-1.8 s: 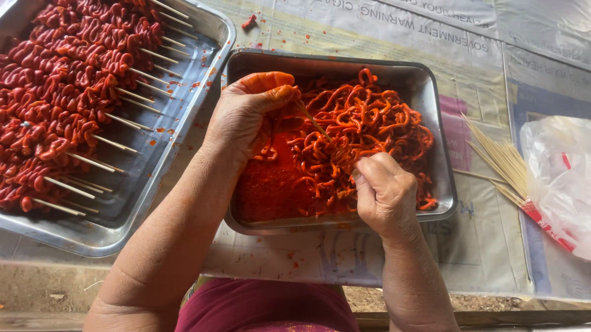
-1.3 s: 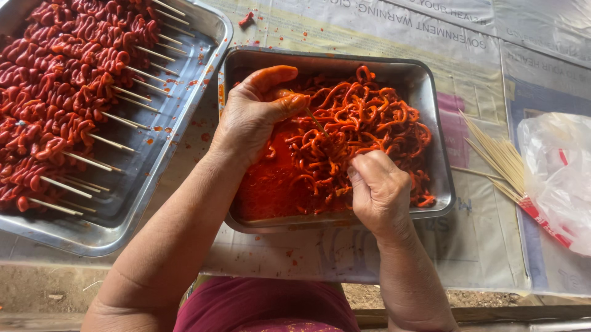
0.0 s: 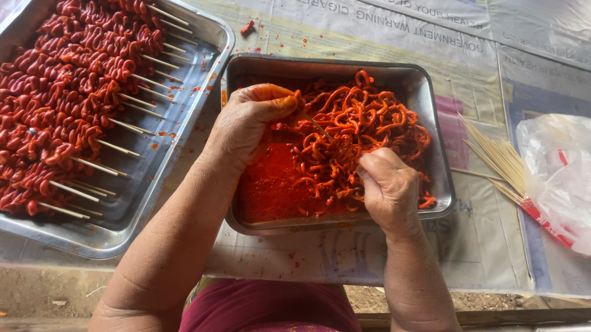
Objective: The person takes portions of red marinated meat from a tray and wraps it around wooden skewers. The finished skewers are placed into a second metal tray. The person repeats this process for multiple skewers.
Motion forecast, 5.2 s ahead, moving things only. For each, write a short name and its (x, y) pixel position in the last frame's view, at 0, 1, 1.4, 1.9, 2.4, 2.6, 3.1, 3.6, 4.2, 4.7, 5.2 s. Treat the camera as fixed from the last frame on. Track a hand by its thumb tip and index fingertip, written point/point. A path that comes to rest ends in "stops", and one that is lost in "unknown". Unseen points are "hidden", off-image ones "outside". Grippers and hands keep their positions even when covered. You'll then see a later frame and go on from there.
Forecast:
left hand: (292, 98)/(298, 97) (286, 92)/(284, 78) (291, 98)/(289, 85) (301, 105)/(301, 96) (291, 99)/(300, 112) (286, 91)/(297, 90) (287, 90)/(293, 88) (299, 98)/(304, 95) (289, 110)/(298, 101) (277, 95)/(282, 90) (279, 98)/(280, 88)

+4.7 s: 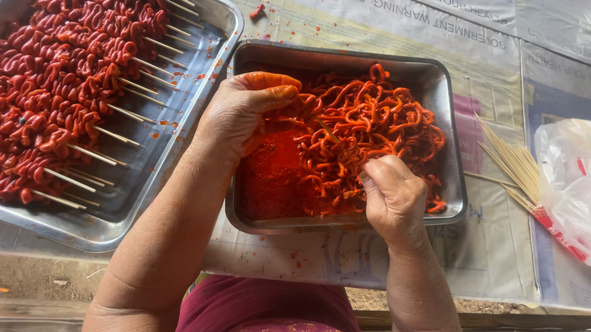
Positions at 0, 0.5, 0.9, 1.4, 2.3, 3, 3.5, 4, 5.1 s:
red marinated meat strand: (303, 108) (302, 108) (308, 107) (314, 103) (305, 95) (310, 101) stops
left hand: (288, 87)/(294, 82) (290, 91)/(292, 80) (300, 93)/(300, 83) (303, 90)/(302, 79) (290, 81)/(302, 80) (303, 94)/(306, 94) (297, 89)/(303, 90) (296, 96)/(306, 78) (293, 86)/(292, 74)

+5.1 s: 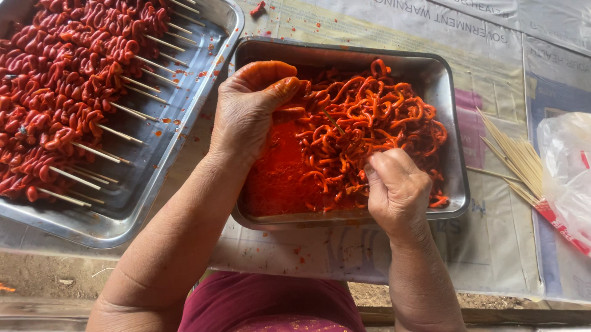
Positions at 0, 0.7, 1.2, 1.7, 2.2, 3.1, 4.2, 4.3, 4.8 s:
wooden skewer: (342, 132) (335, 130) (335, 134) (333, 133) (332, 134) (336, 117) (328, 116) (327, 118) (323, 121)
red marinated meat strand: (308, 98) (307, 99) (305, 100) (311, 100) (313, 104) (338, 123) (332, 120) (330, 121) (324, 121)
left hand: (294, 81)/(292, 69) (295, 86)/(292, 75) (297, 87)/(295, 77) (304, 88)/(311, 84) (309, 94)/(316, 91) (335, 137)/(339, 123) (330, 127)/(328, 112) (331, 129)/(327, 113) (324, 116)/(330, 111)
right hand: (368, 161)/(370, 159) (365, 166)/(367, 161) (365, 165)/(367, 161) (357, 168)/(358, 163) (353, 171)/(355, 164) (357, 164)/(358, 158) (355, 161)/(357, 155) stops

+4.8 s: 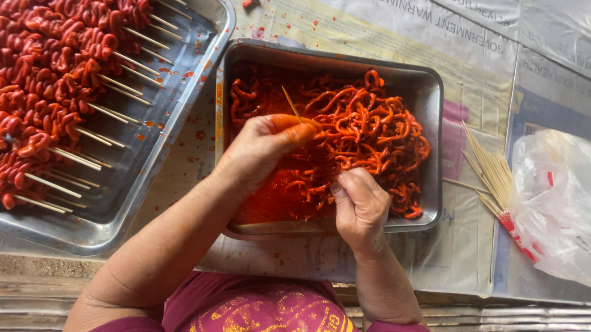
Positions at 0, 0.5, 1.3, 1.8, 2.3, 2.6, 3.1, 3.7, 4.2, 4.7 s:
red marinated meat strand: (310, 138) (314, 147) (315, 147) (312, 153) (319, 149) (322, 146) (317, 150) stops
left hand: (311, 135)/(318, 127) (312, 140)/(317, 137) (299, 120)/(300, 113) (283, 98)/(279, 80) (274, 112)/(288, 101) (307, 138)/(314, 134) (291, 112)/(301, 104) (298, 118)/(309, 113) (281, 100)/(289, 97) (270, 89)/(273, 84)

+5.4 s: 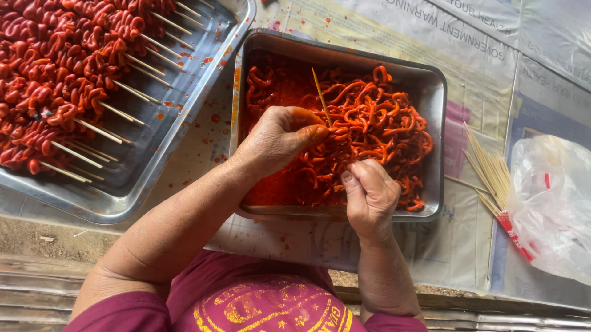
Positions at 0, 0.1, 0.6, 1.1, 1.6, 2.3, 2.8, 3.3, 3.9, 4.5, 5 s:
wooden skewer: (330, 123) (329, 121) (323, 121) (363, 103) (372, 109) (400, 112) (456, 107) (415, 101) (363, 107) (334, 117) (332, 116)
red marinated meat strand: (334, 136) (334, 134) (331, 135) (365, 118) (374, 124) (403, 127) (456, 114) (416, 115) (367, 121) (342, 131) (340, 132)
red marinated meat strand: hidden hidden hidden hidden (289, 126) (298, 130) (352, 103) (319, 92) (310, 99) (291, 86) (292, 90)
left hand: (324, 130)/(326, 126) (326, 128)/(329, 124) (329, 132)/(333, 127) (323, 117)/(325, 101) (284, 153)/(283, 153) (294, 133)/(296, 128) (376, 77)/(391, 63) (331, 85)/(332, 80) (297, 90)/(314, 78) (294, 63)/(301, 57) (298, 67)/(300, 53)
right hand: (347, 170)/(349, 168) (345, 168)/(348, 167) (342, 170)/(346, 165) (375, 158)/(375, 156) (383, 157)/(384, 156) (407, 166)/(406, 165) (450, 160)/(448, 161) (414, 150)/(415, 147) (380, 155)/(382, 154) (363, 162)/(364, 158) (360, 159)/(361, 156)

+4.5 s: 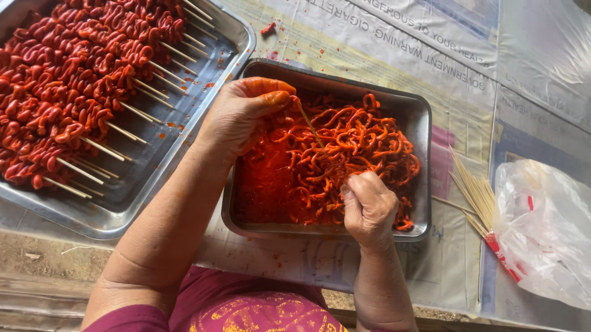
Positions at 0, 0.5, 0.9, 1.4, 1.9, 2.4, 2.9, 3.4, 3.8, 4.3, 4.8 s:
wooden skewer: (320, 143) (319, 142) (318, 145) (321, 139) (316, 142) (324, 150) (328, 152) (321, 151) (322, 151) (323, 144) (321, 145)
red marinated meat strand: (281, 115) (282, 118) (286, 126) (294, 126) (287, 108) (293, 116) (299, 120) (289, 115) (291, 115) (296, 115) (297, 111)
left hand: (284, 95)/(290, 89) (287, 98)/(289, 86) (298, 116)/(301, 101) (294, 103)/(304, 104) (283, 95)/(282, 84) (291, 106)/(292, 96) (294, 119)/(300, 109) (282, 98)/(285, 89) (286, 102)/(285, 91) (293, 93)/(291, 116) (286, 97)/(294, 98)

